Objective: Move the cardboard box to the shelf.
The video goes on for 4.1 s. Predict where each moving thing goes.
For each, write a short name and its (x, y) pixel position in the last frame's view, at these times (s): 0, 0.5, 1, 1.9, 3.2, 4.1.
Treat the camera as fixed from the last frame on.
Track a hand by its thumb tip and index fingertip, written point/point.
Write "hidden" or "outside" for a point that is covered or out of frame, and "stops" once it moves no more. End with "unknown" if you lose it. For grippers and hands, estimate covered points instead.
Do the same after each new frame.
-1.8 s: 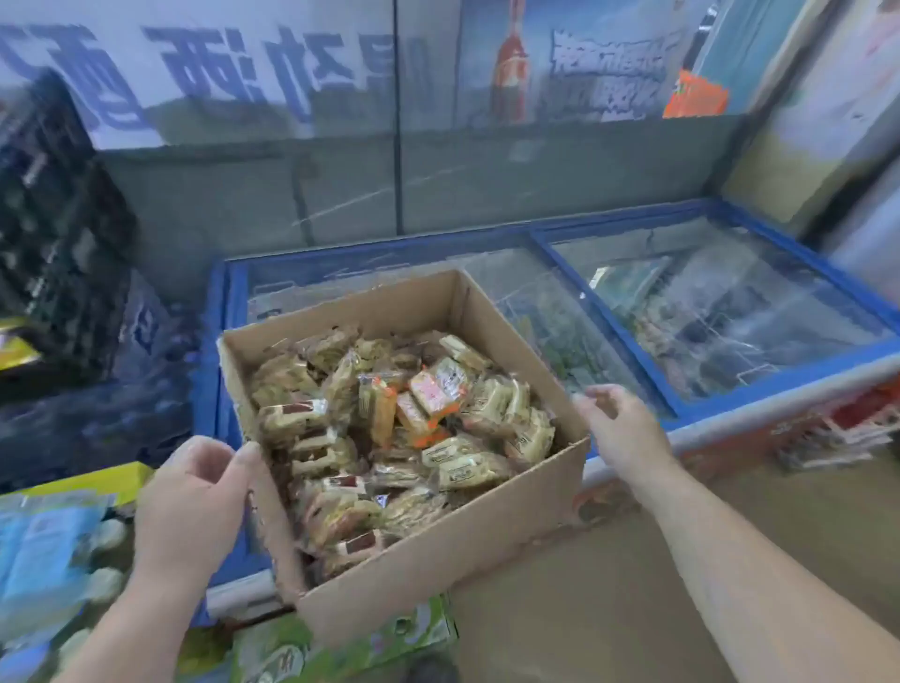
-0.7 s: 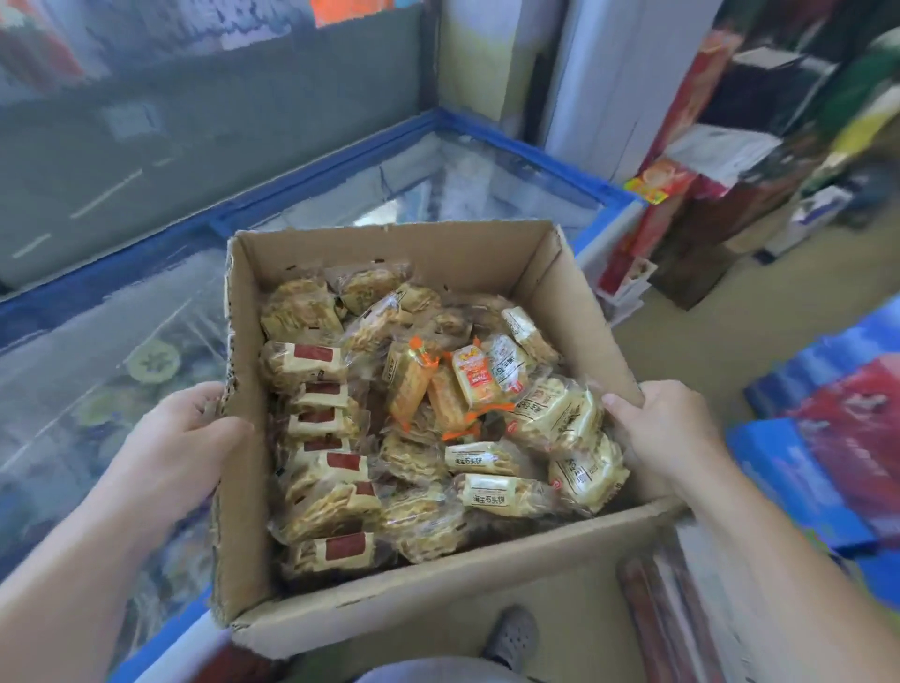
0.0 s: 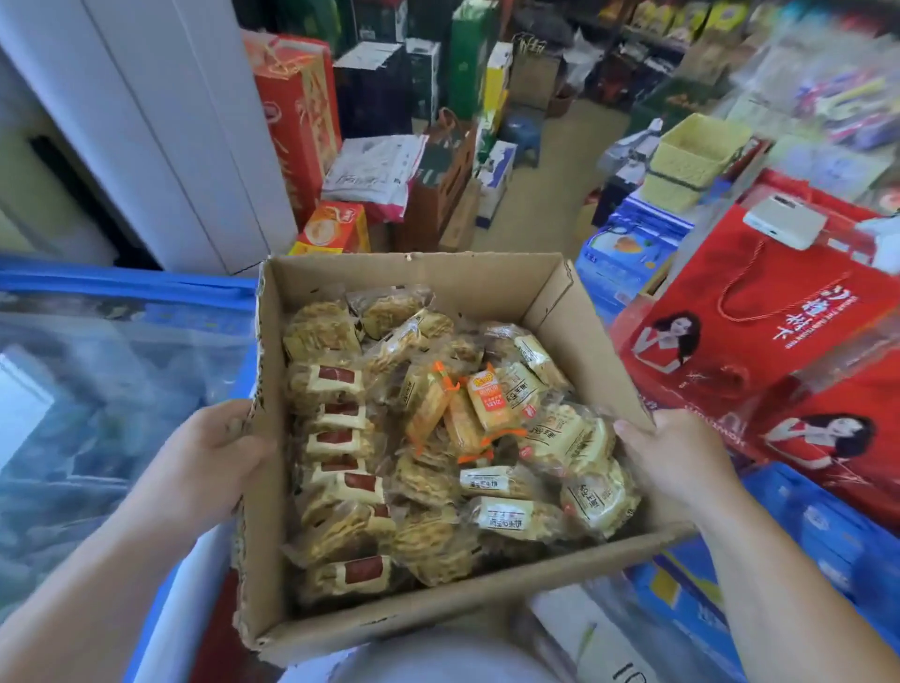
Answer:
open cardboard box of snacks: (453, 444) (494, 199) (523, 97) (600, 37) (709, 73) (727, 88)
bunch of orange snack packs: (461, 408) (461, 408) (461, 408) (461, 408) (461, 408) (728, 102)
left hand: (263, 455)/(269, 456) (404, 166)/(414, 155) (460, 67)/(456, 81) (556, 21)/(552, 27) (709, 74)/(711, 80) (721, 92)/(736, 112)
right hand: (619, 422)/(653, 455) (605, 244)/(613, 263) (604, 135)/(614, 144) (656, 74)/(662, 78) (696, 105)/(685, 104) (697, 108)/(688, 102)

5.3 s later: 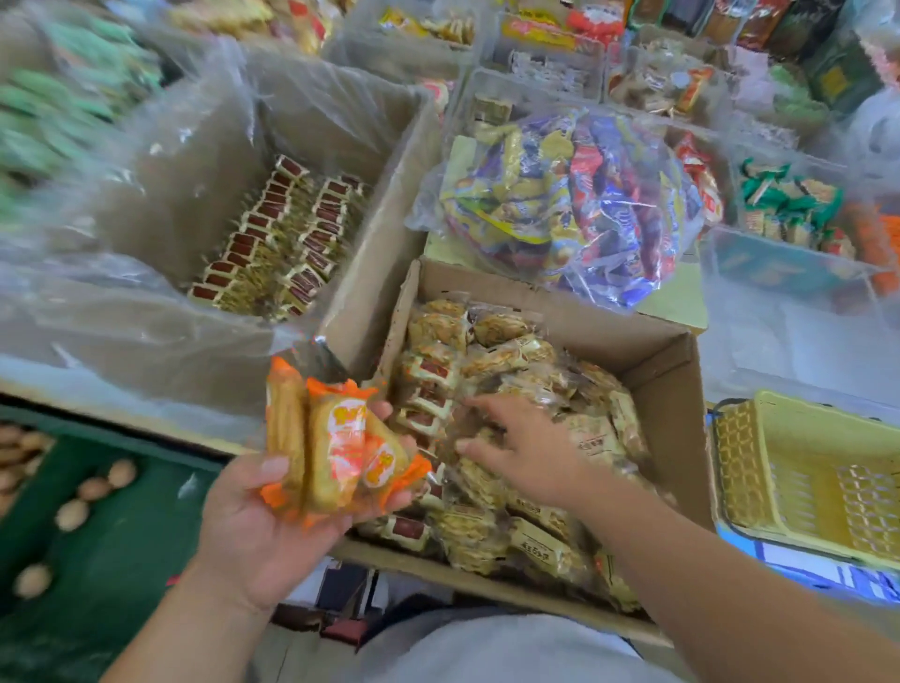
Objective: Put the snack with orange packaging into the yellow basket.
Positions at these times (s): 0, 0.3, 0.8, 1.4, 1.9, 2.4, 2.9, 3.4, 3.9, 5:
bunch of orange snack packs: (330, 444) (282, 498) (295, 477) (317, 454) (314, 456) (312, 453) (315, 453) (304, 452) (307, 449) (311, 448)
clear-wrapped round cracker pack: hidden hidden hidden (408, 462) (406, 449) (593, 380) (579, 387) stops
left hand: (311, 443)/(384, 401) (261, 525)/(317, 452) (286, 492)/(321, 433) (313, 471)/(342, 415) (322, 475)/(331, 413) (319, 474)/(330, 411) (322, 473)/(335, 415) (310, 463)/(326, 415) (316, 466)/(324, 415) (325, 460)/(325, 409)
right hand: (453, 441)/(463, 394) (391, 517)/(396, 392) (405, 502)/(394, 419) (597, 442)/(618, 371) (397, 479)/(417, 409) (586, 388)/(609, 364) (375, 478)/(389, 470) (407, 507)/(410, 422) (415, 512)/(408, 478) (410, 504)/(395, 466)

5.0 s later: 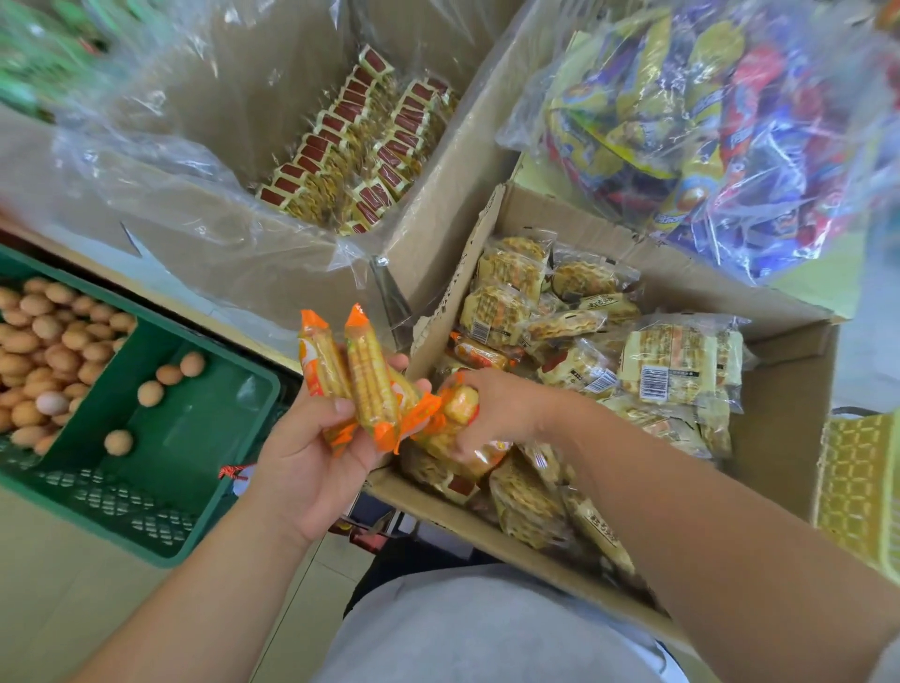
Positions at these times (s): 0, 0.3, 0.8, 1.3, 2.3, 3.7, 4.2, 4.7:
bunch of orange snack packs: (360, 383) (382, 385) (582, 405) (842, 526) (822, 504) outside stops
bunch of orange snack packs: (457, 427) (548, 366) outside outside outside outside stops
clear-wrapped round cracker pack: hidden hidden hidden hidden hidden (591, 502) (753, 454) (741, 367)
left hand: (373, 399)/(380, 341) (387, 413)/(400, 348) (648, 444)/(664, 424) outside outside/(878, 460) (523, 529)/(524, 479) (525, 457)/(565, 426) (520, 445)/(553, 476)
right hand: (454, 455)/(443, 411) (532, 391)/(522, 365) outside outside outside (580, 540)/(584, 451) (763, 464)/(810, 413) (742, 384)/(769, 354)

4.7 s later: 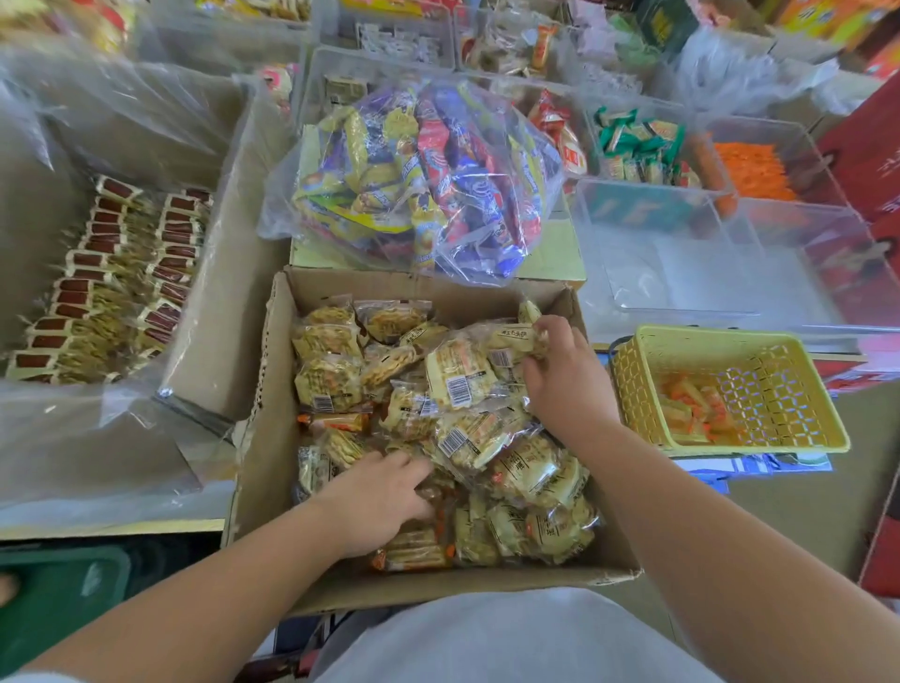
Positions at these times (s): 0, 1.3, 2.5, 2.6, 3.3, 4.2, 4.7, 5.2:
bunch of orange snack packs: (412, 549) (404, 543) (402, 544) (403, 543) (444, 544) (470, 542) (493, 522) (582, 468)
bunch of orange snack packs: hidden hidden hidden hidden hidden (369, 495) (428, 533) (428, 533)
clear-wrapped round cracker pack: (517, 349) (551, 365) stops
clear-wrapped round cracker pack: hidden (403, 354) (379, 326) stops
left hand: (395, 490)/(437, 501) (382, 389)/(367, 371) (357, 524)/(341, 460) (352, 515)/(331, 474) (332, 532)/(335, 526) (361, 504)/(353, 497) (438, 560)/(451, 530) (432, 561)/(435, 532)
right hand: (529, 359)/(535, 330) (399, 542)/(402, 504) (397, 572)/(403, 512) (394, 571)/(402, 507) (435, 575)/(428, 514) (474, 589)/(441, 524) (491, 567)/(450, 511) (571, 491)/(537, 439)

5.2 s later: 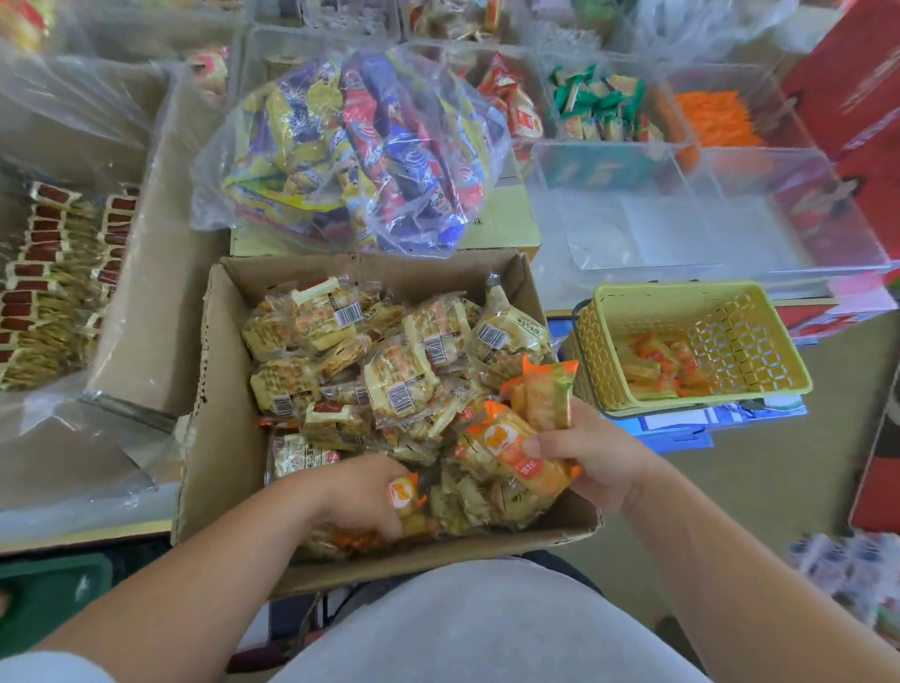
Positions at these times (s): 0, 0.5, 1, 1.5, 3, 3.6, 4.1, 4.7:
bunch of orange snack packs: (527, 430) (670, 363) (680, 343) (695, 352) (664, 350) stops
bunch of orange snack packs: (397, 510) (488, 390) (629, 397) (653, 351) (633, 362) (633, 362) hidden hidden
left hand: (397, 535)/(401, 507) (521, 409)/(520, 348) (685, 392)/(659, 349) (697, 376)/(689, 338) (328, 402)/(275, 390) (315, 325)/(260, 345) (303, 306)/(299, 322) (336, 433)/(344, 437)
right hand: (515, 453)/(487, 406) (674, 375)/(640, 346) (689, 369)/(681, 337) (731, 367)/(706, 327) (485, 432)/(491, 393) (470, 416)/(479, 407) (264, 291)/(274, 272) (314, 356)/(315, 346)

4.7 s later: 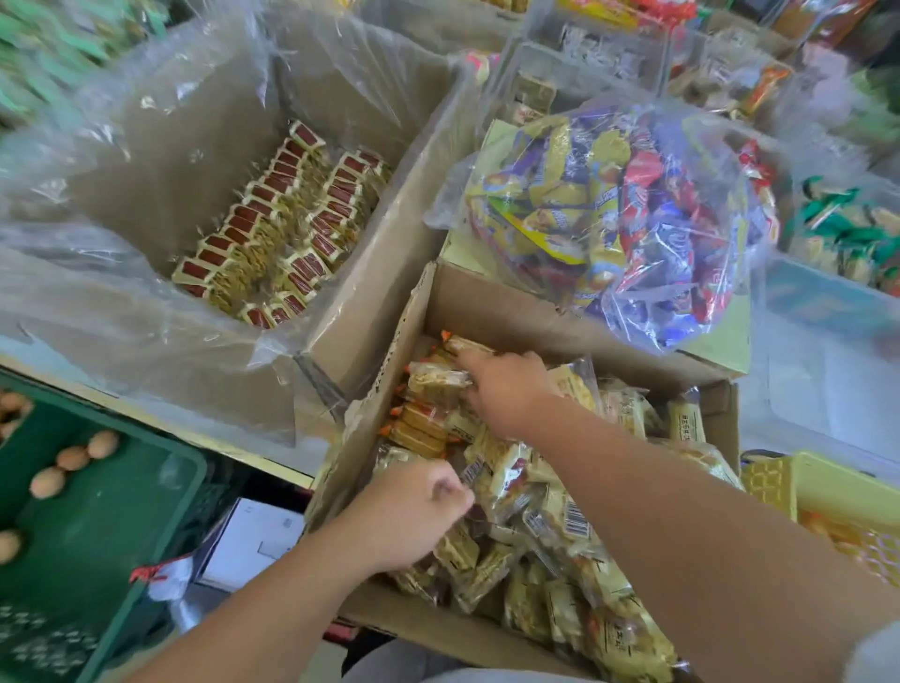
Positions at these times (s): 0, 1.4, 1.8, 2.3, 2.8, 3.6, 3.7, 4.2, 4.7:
bunch of orange snack packs: (419, 423) (419, 423) (419, 423) (452, 401) (457, 398) (474, 394) (474, 392) (472, 410) (481, 403)
left hand: (475, 485)/(474, 487) (495, 528)/(441, 471) (505, 495)/(463, 417) (418, 467)/(431, 445) (414, 447)/(426, 390) (445, 450)/(458, 349) (449, 446)/(458, 347) (444, 468)/(452, 361) (459, 459)/(445, 359)
right hand: (466, 383)/(469, 371) (486, 432)/(507, 406) (493, 481)/(503, 457) (500, 428)/(502, 410) (478, 453)/(494, 386) (477, 438)/(492, 398) (478, 442)/(491, 402) (471, 443)/(485, 410) (474, 435)/(494, 420)

